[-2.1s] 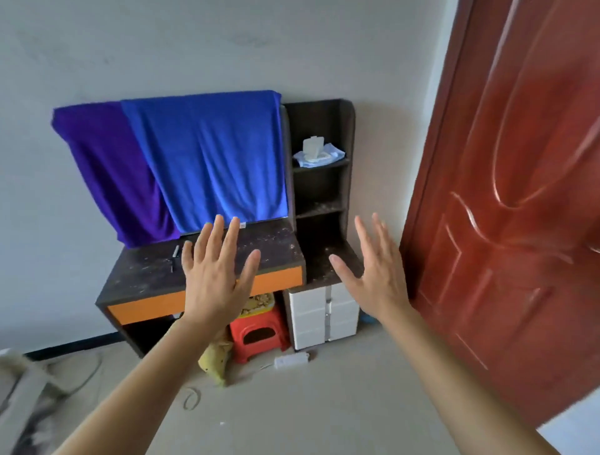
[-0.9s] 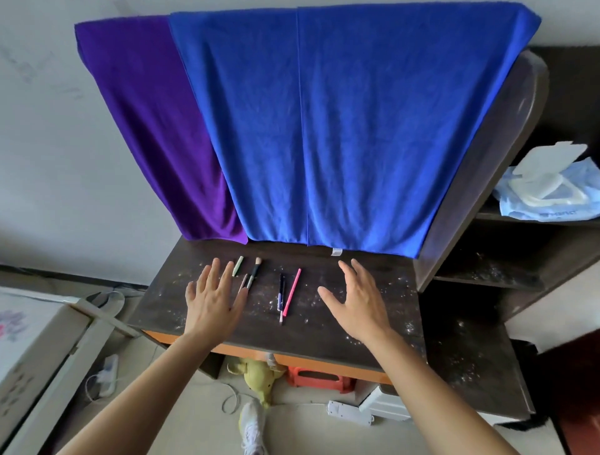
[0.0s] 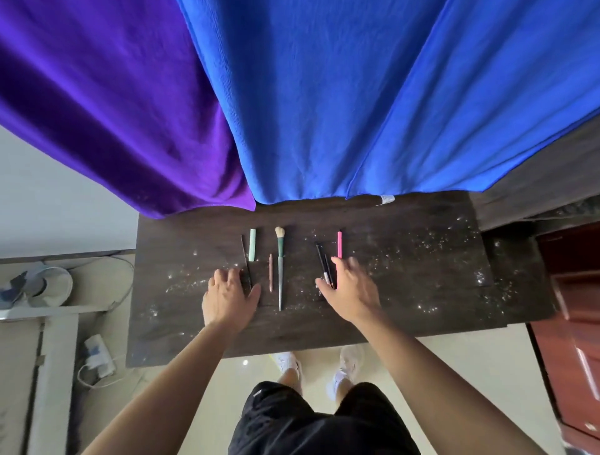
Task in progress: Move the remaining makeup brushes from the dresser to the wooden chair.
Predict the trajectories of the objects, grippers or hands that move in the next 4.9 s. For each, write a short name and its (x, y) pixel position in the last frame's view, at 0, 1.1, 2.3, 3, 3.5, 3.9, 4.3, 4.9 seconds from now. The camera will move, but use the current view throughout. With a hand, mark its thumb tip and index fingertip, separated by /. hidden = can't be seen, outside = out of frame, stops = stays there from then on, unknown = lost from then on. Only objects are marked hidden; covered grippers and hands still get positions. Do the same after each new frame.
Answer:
thin dark makeup brush: (246, 260) (251, 254) outside hidden hidden outside outside outside
pair of black makeup brushes: (324, 265) (328, 275) outside hidden hidden outside outside outside
left hand: (258, 284)/(237, 272) (250, 281)/(250, 276) outside unknown
right hand: (318, 279)/(335, 259) (323, 281)/(326, 278) outside unknown

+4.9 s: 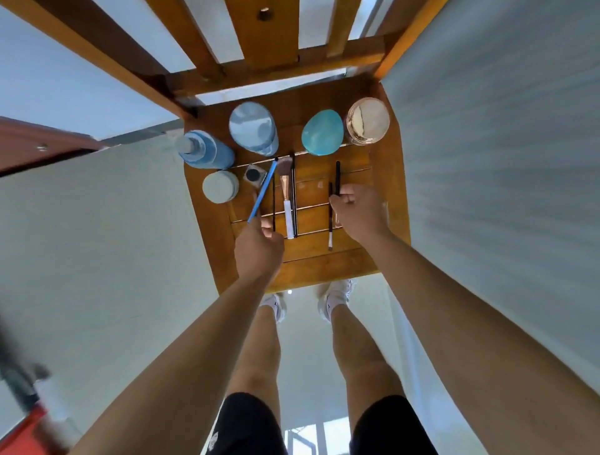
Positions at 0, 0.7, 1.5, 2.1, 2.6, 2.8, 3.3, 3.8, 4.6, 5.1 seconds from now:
thin dark makeup brush: (274, 206) (271, 232) stops
left hand: (274, 230)/(265, 218) (138, 233)/(65, 172) unknown
right hand: (331, 192)/(334, 190) (370, 145)/(389, 98) unknown

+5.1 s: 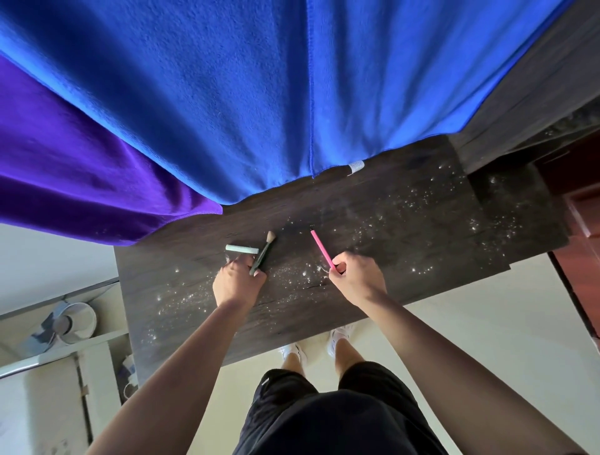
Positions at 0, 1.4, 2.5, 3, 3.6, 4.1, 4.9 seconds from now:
green brush with small pink brush: (259, 260) (186, 274) outside outside outside outside outside
bright pink makeup pencil: (324, 252) (268, 254) outside outside outside outside outside
mint green makeup tube: (242, 250) (264, 261) outside outside outside outside outside
left hand: (260, 272)/(254, 269) (188, 285)/(188, 276) outside outside outside outside outside
right hand: (330, 267)/(333, 263) (270, 277)/(275, 270) outside outside outside outside outside

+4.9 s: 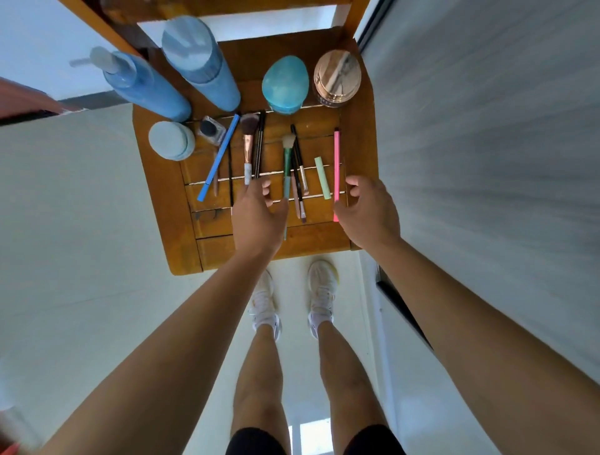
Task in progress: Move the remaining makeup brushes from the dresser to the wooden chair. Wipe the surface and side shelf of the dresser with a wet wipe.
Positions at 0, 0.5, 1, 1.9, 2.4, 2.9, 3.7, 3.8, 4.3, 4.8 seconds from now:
left hand: (285, 196)/(268, 179) (226, 177)/(186, 125) unknown
right hand: (333, 198)/(346, 178) (342, 167)/(373, 111) unknown

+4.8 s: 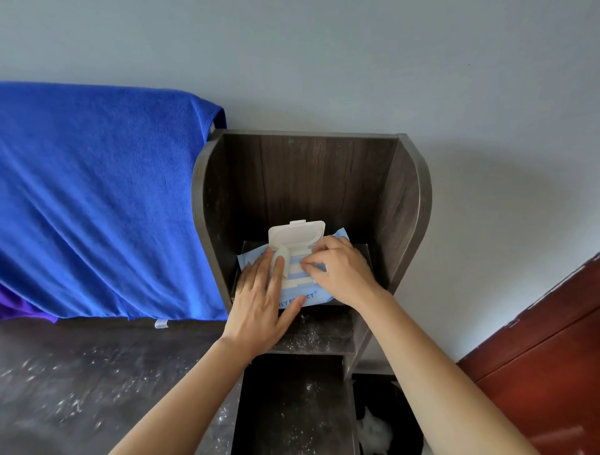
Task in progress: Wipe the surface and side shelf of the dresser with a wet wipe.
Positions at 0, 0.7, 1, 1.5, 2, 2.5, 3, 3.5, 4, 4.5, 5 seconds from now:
white wet wipe: hidden hidden (301, 260) (302, 265) (308, 257) (304, 303) (233, 435) (142, 438) (186, 418) (208, 408) (207, 444)
left hand: (299, 294)/(278, 261) (300, 294)/(276, 258) (300, 292)/(275, 259) (300, 293)/(276, 259) (300, 295)/(275, 262) (288, 304)/(279, 267) (163, 434)/(161, 388) (100, 448)/(99, 401) (120, 437)/(131, 399) (129, 446)/(139, 403) (131, 443)/(139, 404)
right hand: (304, 263)/(303, 261) (305, 255)/(307, 254) (306, 256)/(306, 258) (301, 267)/(303, 250) (316, 247)/(315, 245) (346, 251)/(337, 246) (233, 415)/(227, 420) (157, 414)/(152, 414) (196, 430)/(210, 414) (180, 433)/(203, 400) outside/(202, 440)

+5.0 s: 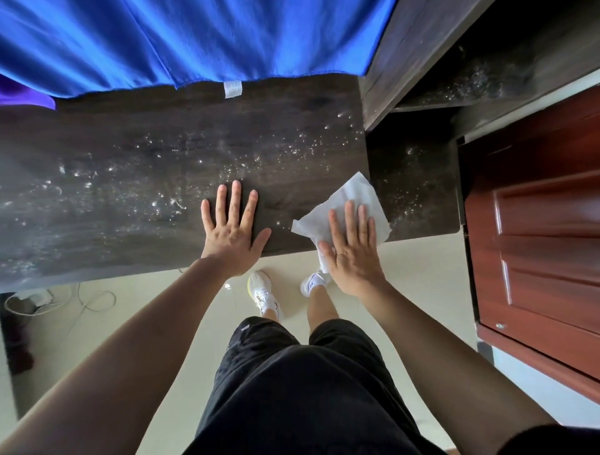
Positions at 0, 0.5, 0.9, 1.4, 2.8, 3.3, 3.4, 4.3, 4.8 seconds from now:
white wet wipe: (344, 216) (334, 163) (330, 187) (317, 151) (311, 112) (265, 177) (259, 150) (276, 214) (308, 152)
left hand: (265, 227)/(250, 192) (266, 228)/(250, 192) (266, 228)/(251, 192) (267, 225)/(252, 192) (267, 213)/(243, 185) (195, 210)/(168, 181) (193, 209)/(164, 183) (192, 207)/(168, 184) (188, 206)/(167, 185)
right hand: (323, 243)/(336, 213) (320, 180)/(337, 151) (311, 215)/(314, 183) (293, 179)/(302, 145) (285, 127)/(298, 95) (249, 214)/(245, 179) (239, 185)/(238, 148) (246, 240)/(259, 209) (275, 173)/(289, 140)

